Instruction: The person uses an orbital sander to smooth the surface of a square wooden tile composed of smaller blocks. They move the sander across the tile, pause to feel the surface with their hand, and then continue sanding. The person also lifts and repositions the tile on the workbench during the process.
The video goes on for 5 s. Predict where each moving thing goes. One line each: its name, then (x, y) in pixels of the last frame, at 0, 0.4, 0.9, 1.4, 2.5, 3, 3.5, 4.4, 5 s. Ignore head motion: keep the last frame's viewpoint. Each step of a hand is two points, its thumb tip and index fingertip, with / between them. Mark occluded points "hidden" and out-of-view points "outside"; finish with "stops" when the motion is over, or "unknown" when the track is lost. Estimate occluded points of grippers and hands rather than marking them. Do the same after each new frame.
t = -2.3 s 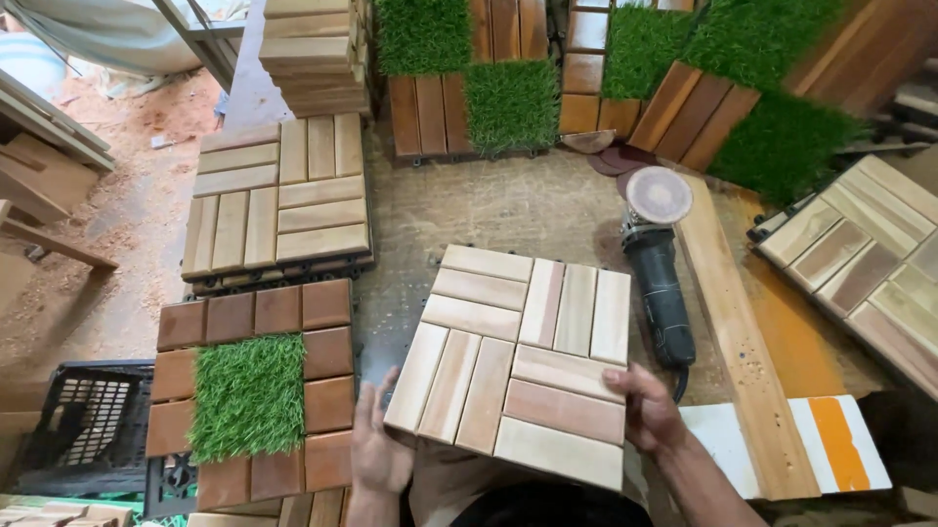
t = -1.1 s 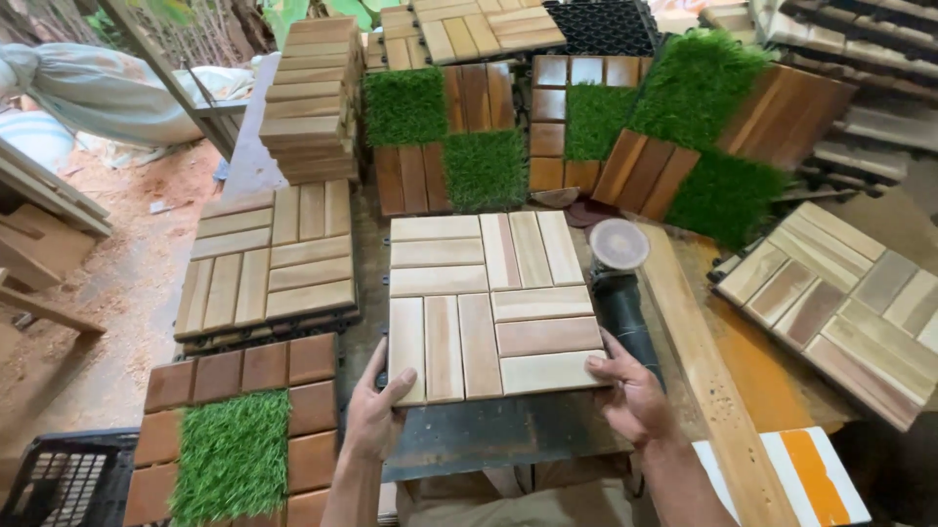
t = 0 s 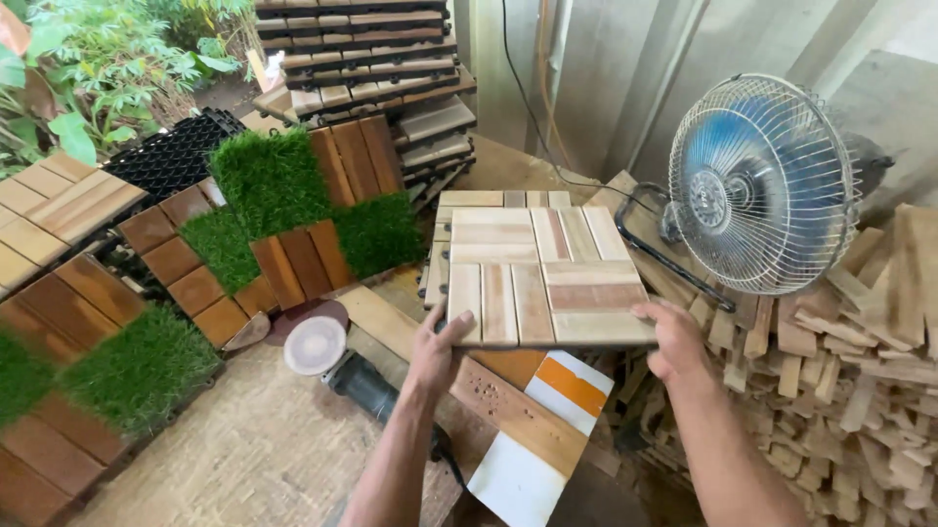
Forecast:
pale wooden slat tile: (542, 269) (508, 227) (511, 215) (499, 229) stops
left hand: (472, 308)/(452, 285) (449, 274)/(412, 263) (466, 320)/(438, 277) (449, 448)/(439, 406) outside outside outside outside outside
right hand: (629, 300)/(643, 289) (578, 257)/(603, 242) (557, 277)/(580, 245) (513, 332)/(528, 289) outside outside outside outside outside

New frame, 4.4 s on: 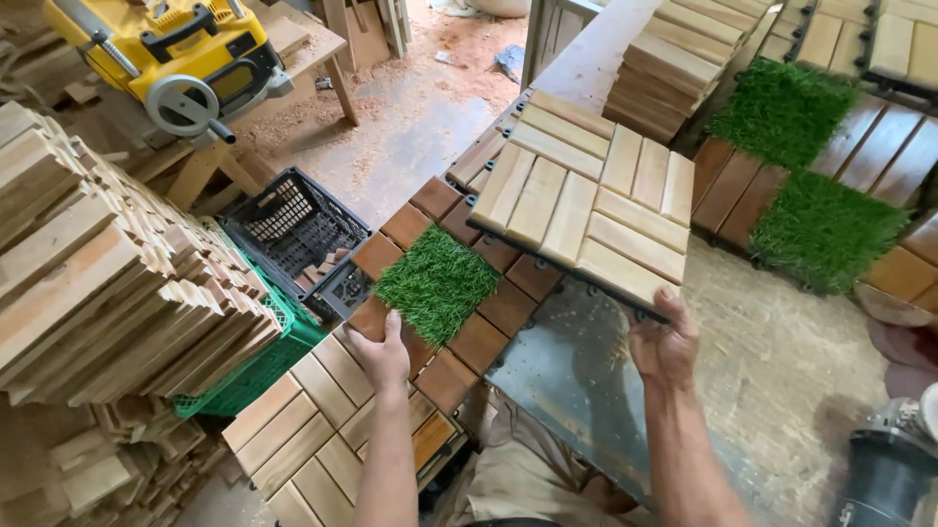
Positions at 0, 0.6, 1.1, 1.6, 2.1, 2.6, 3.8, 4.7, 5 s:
tan wooden slat tile: (594, 195) (556, 202) (647, 337) (708, 387) stops
handheld electric sander: (888, 471) (888, 471) (888, 471) (888, 471) (897, 502) outside (810, 518) outside outside
left hand: (393, 311)/(344, 319) (441, 227)/(425, 221) (544, 358)/(529, 323) (612, 398)/(587, 344) (640, 478)/(647, 372) outside (829, 521)/(771, 526) (855, 507)/outside outside
right hand: (661, 287)/(662, 271) (613, 273)/(622, 262) (731, 472)/(726, 434) outside/(860, 514) (878, 496)/(919, 482) outside/(875, 485) (853, 502)/(863, 504) (840, 490)/(904, 502) (845, 483)/(929, 475)

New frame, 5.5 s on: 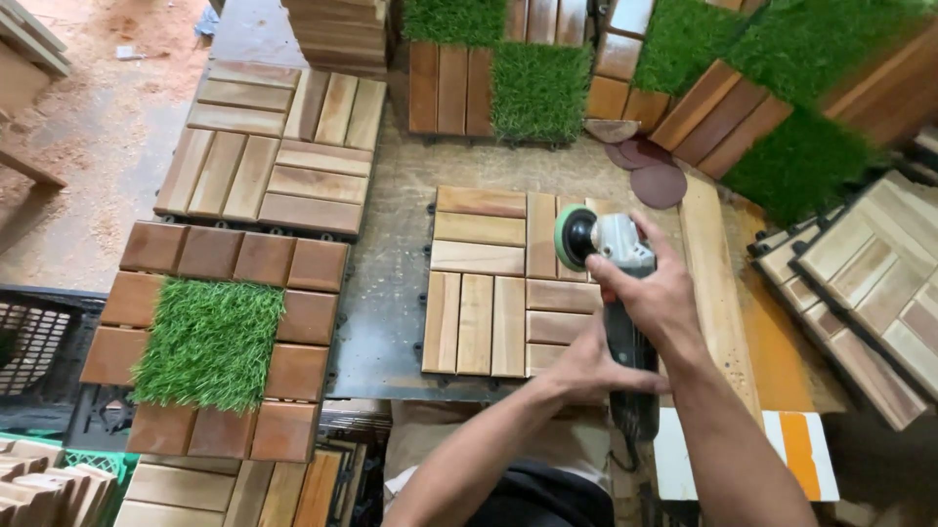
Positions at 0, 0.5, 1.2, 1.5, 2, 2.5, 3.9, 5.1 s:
handheld electric sander: (626, 310) (661, 258) (623, 252) (586, 248) (546, 244) (510, 234) (556, 252) (606, 263)
left hand: (667, 388)/(653, 316) (480, 293)/(425, 248) (480, 297)/(427, 248) (480, 295)/(426, 247) (476, 292)/(425, 248) (462, 281)/(423, 253) (449, 275)/(418, 248) (483, 277)/(441, 232)
right hand: (581, 258)/(631, 207) (621, 201)/(652, 159) (580, 201)/(605, 164) (539, 199)/(560, 156) (495, 200)/(512, 154) (455, 198)/(467, 149) (506, 235)/(512, 185) (553, 240)/(566, 190)

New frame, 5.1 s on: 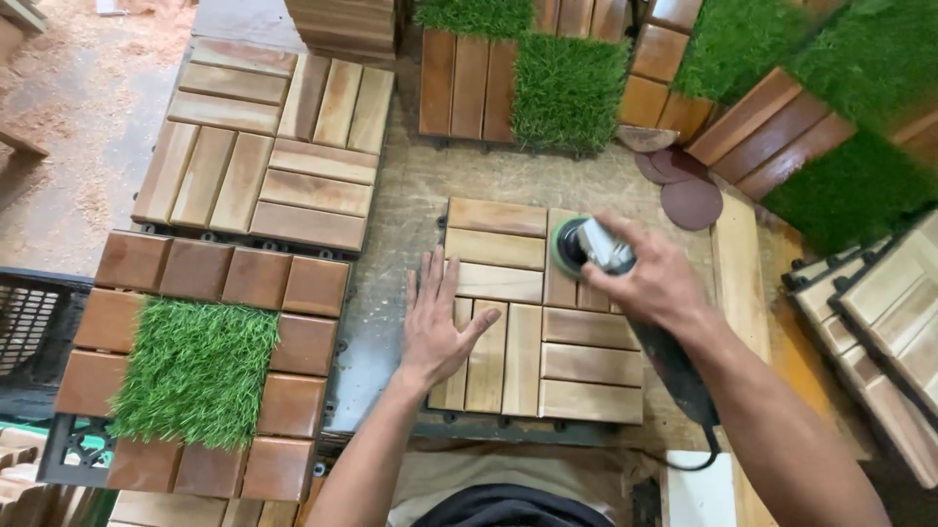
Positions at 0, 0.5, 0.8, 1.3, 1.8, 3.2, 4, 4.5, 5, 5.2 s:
handheld electric sander: (642, 307) (698, 321) (678, 387) (665, 396) (640, 387) (627, 359) (600, 374) (611, 398) (590, 395) (586, 389)
left hand: (503, 314)/(457, 256) (504, 315)/(462, 254) (503, 313)/(463, 251) (501, 311)/(462, 250) (500, 310)/(462, 251) (500, 309)/(463, 251) (490, 297)/(463, 253) (487, 296)/(462, 255) stops
right hand: (582, 275)/(599, 217) (644, 288)/(668, 227) (623, 349)/(638, 288) (610, 355)/(626, 296) (585, 348)/(597, 290) (576, 317)/(590, 263) (547, 347)/(552, 288) (554, 380)/(557, 319) (535, 370)/(535, 309) (527, 362)/(531, 301)

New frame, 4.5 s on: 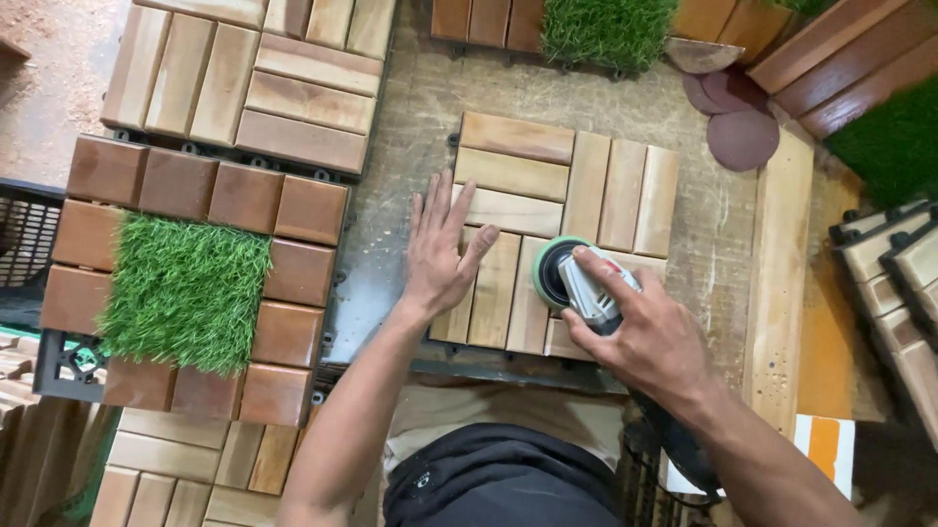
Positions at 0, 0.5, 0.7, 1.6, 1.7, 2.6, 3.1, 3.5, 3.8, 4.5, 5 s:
handheld electric sander: (626, 351) (604, 346) (601, 340) (602, 341) (606, 332) (617, 398) (631, 424) (678, 419) (694, 423) (702, 416) (639, 387)
right hand: (566, 328)/(575, 263) (546, 316)/(553, 249) (538, 307)/(549, 241) (545, 312)/(552, 244) (548, 307)/(557, 241) (563, 380)/(572, 303) (578, 398)/(597, 326) (632, 391)/(663, 319) (654, 384)/(690, 321) (662, 379)/(705, 319) (595, 353)/(626, 284)

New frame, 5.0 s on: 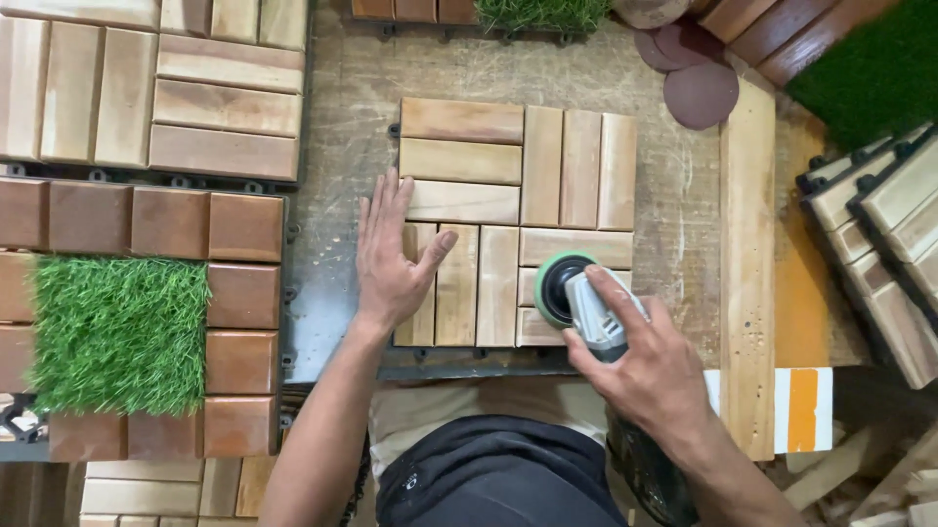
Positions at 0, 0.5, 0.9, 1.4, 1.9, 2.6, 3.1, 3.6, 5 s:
handheld electric sander: (616, 373) (655, 360) (681, 356) (665, 311) (592, 289) (679, 340) (615, 370) (584, 327) (530, 292)
left hand: (449, 234)/(409, 176) (448, 234)/(410, 178) (449, 234)/(409, 178) (456, 234)/(410, 178) (457, 233)/(410, 180) (452, 230)/(412, 173) (446, 231)/(411, 172) (429, 239)/(402, 171) (396, 226)/(382, 167)
right hand: (569, 343)/(593, 267) (608, 325)/(637, 252) (639, 310)/(673, 243) (621, 255)/(657, 195) (542, 245)/(564, 177) (638, 292)/(673, 225) (567, 345)/(589, 267) (529, 302)/(541, 222) (472, 269)/(473, 197)

